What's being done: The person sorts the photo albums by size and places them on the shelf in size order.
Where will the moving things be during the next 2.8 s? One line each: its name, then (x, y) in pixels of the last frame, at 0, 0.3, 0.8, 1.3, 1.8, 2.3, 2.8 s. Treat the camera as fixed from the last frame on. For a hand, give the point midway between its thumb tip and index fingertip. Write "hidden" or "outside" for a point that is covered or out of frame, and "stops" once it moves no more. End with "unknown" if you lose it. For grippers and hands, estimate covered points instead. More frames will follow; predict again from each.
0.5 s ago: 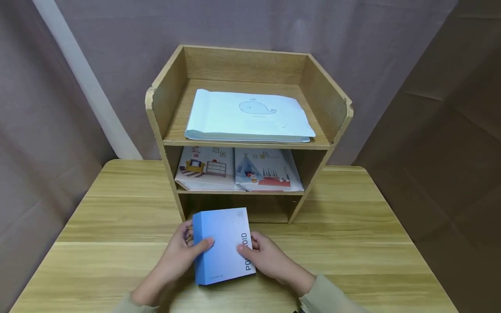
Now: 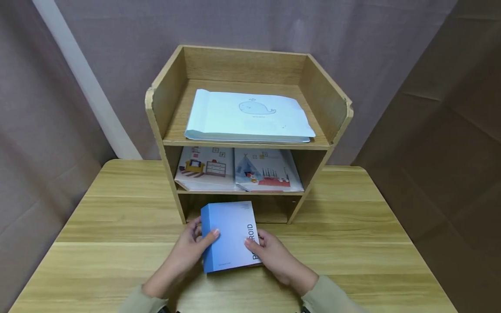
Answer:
small blue Polaroid photo album: (231, 237) (235, 226) (236, 223) (231, 219) (228, 217) (221, 211) (215, 206)
left hand: (222, 222) (226, 229) (227, 233) (222, 229) (217, 228) (211, 228) (207, 220)
right hand: (253, 235) (256, 228) (257, 225) (254, 235) (249, 239) (243, 230) (237, 223)

